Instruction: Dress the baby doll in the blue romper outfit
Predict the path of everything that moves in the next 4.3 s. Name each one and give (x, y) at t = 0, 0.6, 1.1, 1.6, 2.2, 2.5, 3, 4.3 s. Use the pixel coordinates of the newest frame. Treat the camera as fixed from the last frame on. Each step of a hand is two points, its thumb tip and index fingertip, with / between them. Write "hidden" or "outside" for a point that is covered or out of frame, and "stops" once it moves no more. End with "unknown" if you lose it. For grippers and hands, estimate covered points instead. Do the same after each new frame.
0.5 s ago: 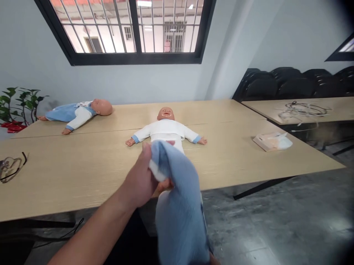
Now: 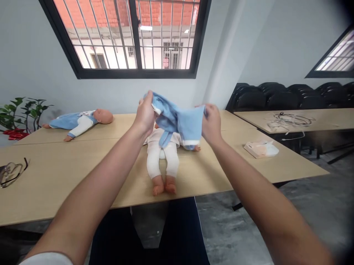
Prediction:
blue romper outfit: (178, 121) (168, 152) (167, 166) (165, 165) (164, 168) (164, 165) (167, 167) (167, 161)
left hand: (150, 83)/(155, 97) (155, 159)/(151, 157) (148, 150)/(146, 152) (158, 143)/(156, 136) (155, 143)/(153, 151) (159, 143)/(161, 146) (163, 154)/(160, 149) (165, 161)/(169, 151)
right hand: (200, 110)/(195, 108) (181, 162)/(189, 149) (188, 161)/(186, 160) (159, 137)/(155, 133) (159, 149)/(163, 151) (162, 140)/(166, 143) (164, 144)/(163, 145) (166, 152)/(167, 151)

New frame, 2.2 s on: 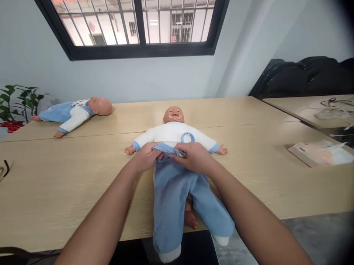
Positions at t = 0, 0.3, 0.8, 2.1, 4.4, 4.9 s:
blue romper outfit: (178, 184) (180, 183) (183, 184) (184, 175) (187, 222) (172, 220)
left hand: (165, 146)/(162, 158) (172, 148)/(173, 151) (177, 164)/(172, 154) (183, 179)/(186, 159) (166, 242)/(168, 243) (131, 222)/(142, 218)
right hand: (171, 154)/(177, 156) (177, 145)/(181, 148) (178, 149)/(177, 149) (182, 162)/(182, 158) (155, 181)/(152, 183) (161, 166)/(160, 170)

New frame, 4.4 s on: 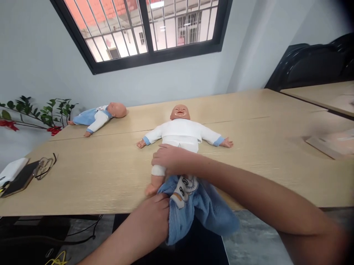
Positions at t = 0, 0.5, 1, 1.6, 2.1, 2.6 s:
blue romper outfit: (191, 205) (175, 197) (173, 193) (172, 187) (177, 188) (175, 180)
baby doll in white top: (180, 140) (182, 137) stops
left hand: (172, 217)/(174, 220) (142, 195)/(150, 192) (143, 182)/(130, 181) (145, 173)/(133, 164) (159, 172)/(147, 160) (155, 165)/(144, 160)
right hand: (162, 169)/(160, 170) (167, 156)/(166, 159) (164, 157)/(167, 157) (168, 152)/(166, 155) (167, 152)/(166, 153) (168, 155)/(168, 157)

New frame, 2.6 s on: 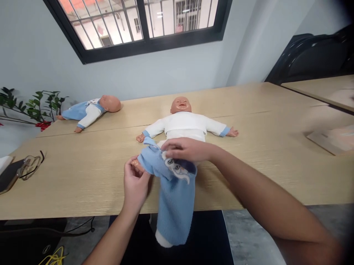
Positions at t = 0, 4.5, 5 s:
blue romper outfit: (173, 180) (180, 152) (180, 152)
left hand: (151, 164)/(139, 158) (154, 175)/(153, 177) (153, 175)/(153, 177)

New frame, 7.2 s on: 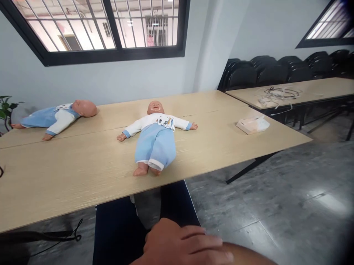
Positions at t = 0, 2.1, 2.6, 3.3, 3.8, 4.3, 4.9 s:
blue romper outfit: (157, 142) (157, 142) (157, 142) (157, 142) (159, 144) (163, 146) (163, 147)
left hand: outside/(229, 263) (161, 230)/(167, 214) unknown
right hand: (183, 225)/(169, 225) (160, 227)/(151, 231) unknown

